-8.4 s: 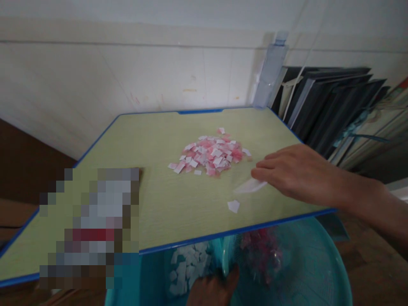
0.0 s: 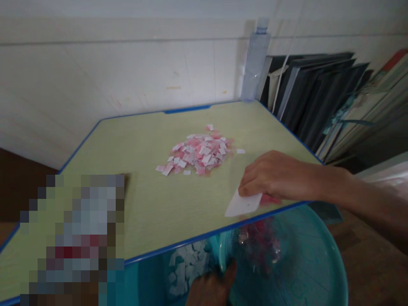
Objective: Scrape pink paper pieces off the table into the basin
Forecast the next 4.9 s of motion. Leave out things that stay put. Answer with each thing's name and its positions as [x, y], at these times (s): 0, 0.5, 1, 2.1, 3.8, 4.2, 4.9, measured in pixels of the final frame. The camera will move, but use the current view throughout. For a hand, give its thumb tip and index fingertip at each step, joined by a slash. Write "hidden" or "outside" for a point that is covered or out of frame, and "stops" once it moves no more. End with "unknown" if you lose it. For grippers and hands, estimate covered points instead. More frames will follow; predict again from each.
white plastic scraper: [245, 201] [281, 184] [286, 153] [280, 192] [249, 170] [206, 199] [190, 195]
clump of pink paper pieces: [270, 200] [278, 198] [278, 198] hidden hidden hidden hidden
rectangular white paper piece: [241, 151] [241, 151] [241, 151] [241, 151] [230, 175] [194, 204] [169, 215]
right hand: [250, 194]/[244, 199] [287, 172]/[277, 184] [281, 154]/[277, 149] [279, 188]/[264, 178] [264, 163]/[258, 169] [221, 187]/[218, 195] [205, 185]/[201, 192]

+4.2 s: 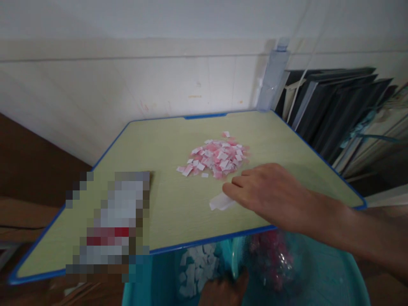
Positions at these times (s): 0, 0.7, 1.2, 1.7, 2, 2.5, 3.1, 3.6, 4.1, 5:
white plastic scraper: [226, 201] [209, 196] [207, 201] [180, 233] [217, 190] [212, 173] [218, 198] [212, 210] [202, 214] [235, 181]
rectangular white paper piece: [214, 205] [188, 213] [183, 226] hidden hidden hidden hidden hidden hidden hidden
small white paper piece: [205, 175] [205, 175] [205, 175] [205, 175] [205, 175] [202, 179] [204, 209] [196, 218] [179, 240] hidden
left hand: [230, 295]/[247, 269] [238, 298]/[252, 275] [239, 304]/[254, 276] [242, 294]/[254, 282] [243, 295]/[253, 283] [241, 295]/[252, 277] [241, 302]/[252, 278] [244, 301]/[253, 278] [240, 299]/[252, 275] [240, 295]/[252, 276]
right hand: [240, 191]/[236, 198] [223, 188]/[219, 194] [211, 197]/[198, 183] [199, 233]/[184, 233] [229, 190]/[217, 187] [224, 168]/[220, 174] [236, 197]/[221, 193] [228, 211]/[215, 210] [220, 210]/[213, 214] [249, 180]/[239, 180]

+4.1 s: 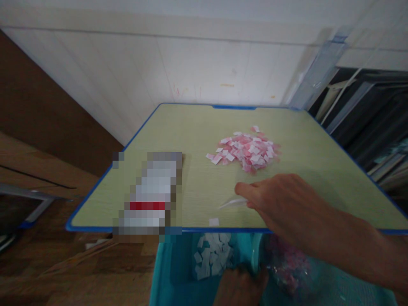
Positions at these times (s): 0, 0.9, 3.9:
white plastic scraper: [236, 201] [269, 176] hidden
left hand: [250, 289]/[264, 270] [250, 285]/[263, 271] [240, 294]/[256, 266]
right hand: [255, 201]/[248, 204] [286, 177]/[273, 175] unknown

